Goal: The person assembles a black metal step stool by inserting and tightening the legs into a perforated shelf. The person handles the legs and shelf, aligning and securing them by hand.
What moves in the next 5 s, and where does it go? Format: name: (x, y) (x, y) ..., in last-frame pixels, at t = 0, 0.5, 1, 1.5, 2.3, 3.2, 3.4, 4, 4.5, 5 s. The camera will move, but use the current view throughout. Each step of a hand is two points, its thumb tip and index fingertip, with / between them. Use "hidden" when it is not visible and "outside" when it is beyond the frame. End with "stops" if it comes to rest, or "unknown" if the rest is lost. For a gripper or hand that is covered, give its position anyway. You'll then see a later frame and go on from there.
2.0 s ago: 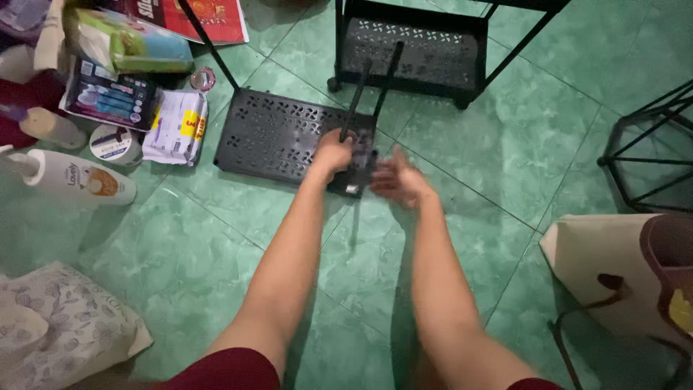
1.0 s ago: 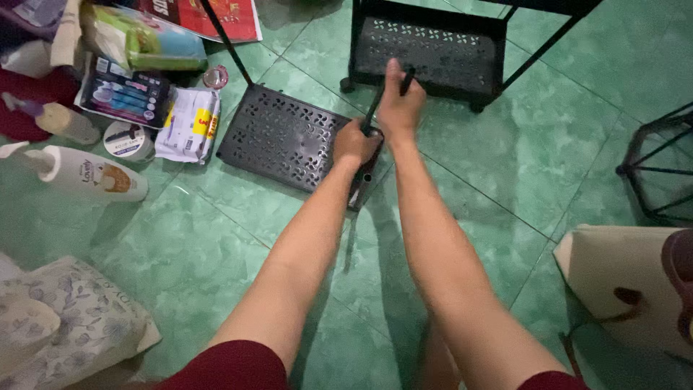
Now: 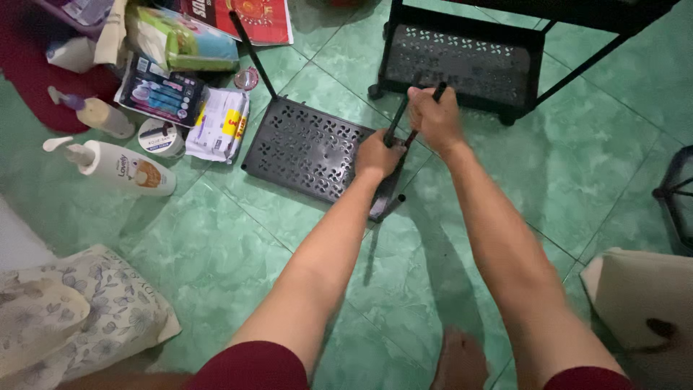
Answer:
black metal leg tube: (393, 128) (394, 126) (391, 128) (394, 128) (394, 127) (393, 125) (378, 106) (412, 39) (380, 57) (390, 103)
black metal leg tube: (424, 117) (424, 120) (425, 115) (428, 124) (431, 116) (460, 116) (458, 132) (432, 27) (433, 89) (408, 116)
left hand: (403, 148)/(394, 135) (403, 143)/(391, 134) (402, 149)/(390, 135) (405, 151)/(392, 137) (405, 153)/(392, 140) (409, 144)/(399, 136) (362, 100)/(392, 107) (398, 125)/(416, 124) (369, 123)/(394, 112) (353, 154)/(376, 135)
right hand: (414, 90)/(429, 117) (427, 88)/(423, 102) (417, 88)/(432, 110) (441, 75)/(432, 107) (441, 69)/(441, 91) (563, 49)/(518, 74) (592, 48)/(534, 76) outside (432, 79)/(424, 56) (378, 132)/(377, 111)

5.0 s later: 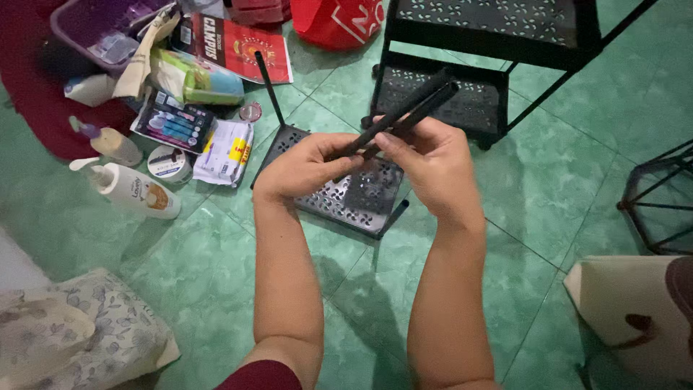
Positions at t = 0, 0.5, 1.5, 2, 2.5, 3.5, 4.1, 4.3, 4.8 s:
black metal leg tube: (388, 119) (380, 132) (357, 169) (356, 189) (361, 187) (382, 124) (359, 139) (328, 112) (203, 140)
black metal leg tube: (406, 125) (397, 136) (366, 170) (365, 191) (370, 186) (388, 126) (364, 144) (361, 131) (402, 126)
left hand: (359, 161)/(377, 147) (359, 176)/(370, 173) (377, 132)/(380, 93) (374, 133)/(366, 114) (359, 122)/(349, 104) (368, 108)/(358, 95) (361, 116)/(343, 120) (334, 105)/(329, 102) (179, 120)/(204, 128)
right hand: (382, 139)/(380, 123) (380, 150)/(377, 128) (358, 176)/(357, 169) (357, 188)/(358, 184) (359, 180)/(361, 179) (374, 140)/(375, 104) (351, 162)/(361, 116) (359, 144)/(356, 119) (401, 126)/(386, 109)

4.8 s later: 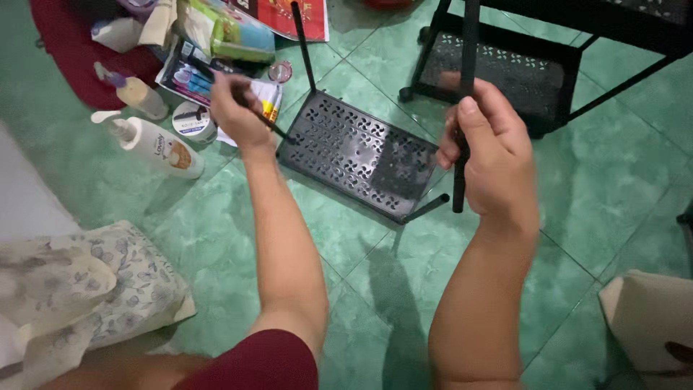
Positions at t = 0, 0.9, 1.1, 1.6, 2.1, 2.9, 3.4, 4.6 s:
black metal leg tube: (238, 99) (241, 124) (241, 117) (244, 119) (251, 120) stops
black metal leg tube: (466, 103) (481, 102) (477, 101) (482, 103) (484, 105) (429, 169) stops
left hand: (214, 74)/(240, 85) (195, 105)/(231, 126) (208, 97)/(241, 119) (216, 96)/(251, 121) (241, 85)/(261, 105) (233, 88)/(254, 109) (238, 89)/(258, 111) (240, 118)/(264, 126)
right hand: (465, 103)/(449, 81) (482, 95)/(466, 85) (475, 98)/(459, 87) (478, 98)/(465, 90) (481, 100)/(468, 91) (415, 168)/(415, 170) stops

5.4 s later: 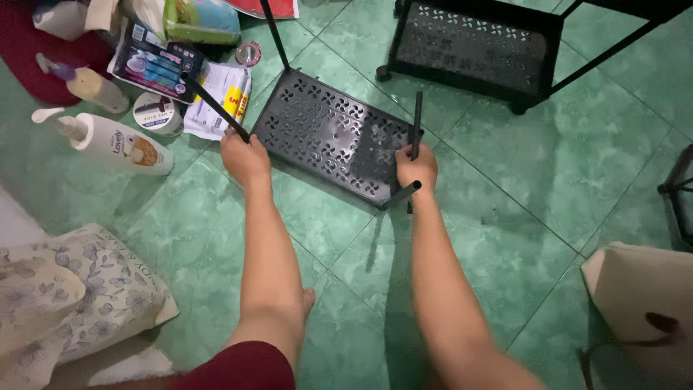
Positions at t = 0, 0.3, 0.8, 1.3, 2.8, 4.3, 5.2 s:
black metal leg tube: (415, 152) (413, 152) (445, 138) (486, 130) (445, 103) (456, 100) (448, 101)
left hand: (254, 138)/(242, 132) (250, 136)/(231, 132) (388, 133)/(386, 117) (415, 143)/(422, 116) (419, 135)/(419, 127) stops
right hand: (401, 150)/(405, 152) (401, 148)/(408, 153) (447, 124)/(441, 131) (478, 119)/(473, 124) (458, 66)/(446, 97) (454, 59)/(444, 82) (436, 65)/(446, 93)

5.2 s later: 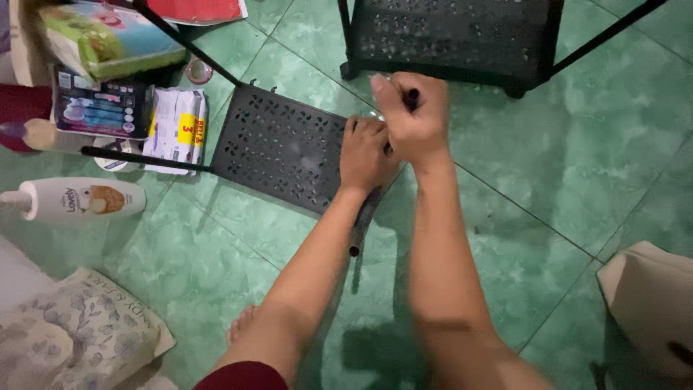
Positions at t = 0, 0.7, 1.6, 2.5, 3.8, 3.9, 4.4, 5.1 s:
black metal leg tube: (402, 122) (398, 122) (402, 125) (396, 122) (399, 132) (399, 130) (435, 123) (419, 126)
right hand: (378, 79)/(399, 110) (379, 77)/(396, 111) (397, 81)/(403, 118) (426, 86)/(411, 108) (420, 86)/(417, 119) (424, 79)/(416, 114) (534, 74)/(487, 104) (489, 70)/(456, 101)

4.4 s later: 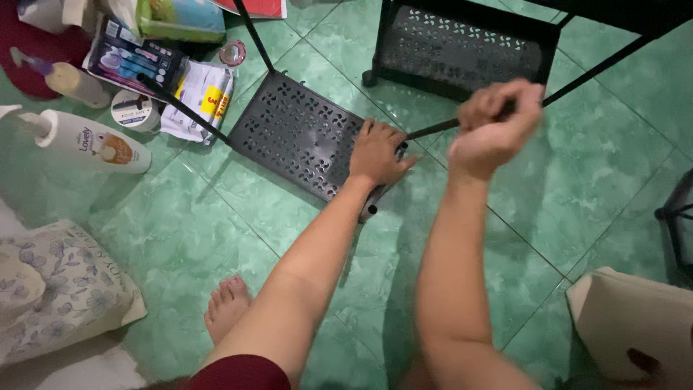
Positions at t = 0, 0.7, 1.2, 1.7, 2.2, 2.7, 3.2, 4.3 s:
black metal leg tube: (457, 122) (440, 126) (428, 125) (432, 123) (433, 126) (430, 124) (426, 130) (475, 116)
left hand: (415, 160)/(404, 137) (411, 150)/(407, 140) (411, 149)/(407, 140) (410, 152)/(407, 141) (411, 152)/(408, 142) (411, 150)/(407, 141) (413, 150)/(412, 139) (405, 115)/(405, 106)
right hand: (541, 92)/(500, 113) (505, 87)/(474, 110) (476, 82)/(448, 107) (464, 85)/(450, 72) (465, 91)/(452, 74) (455, 89)/(442, 79) (467, 96)/(437, 126) (575, 117)/(548, 131)

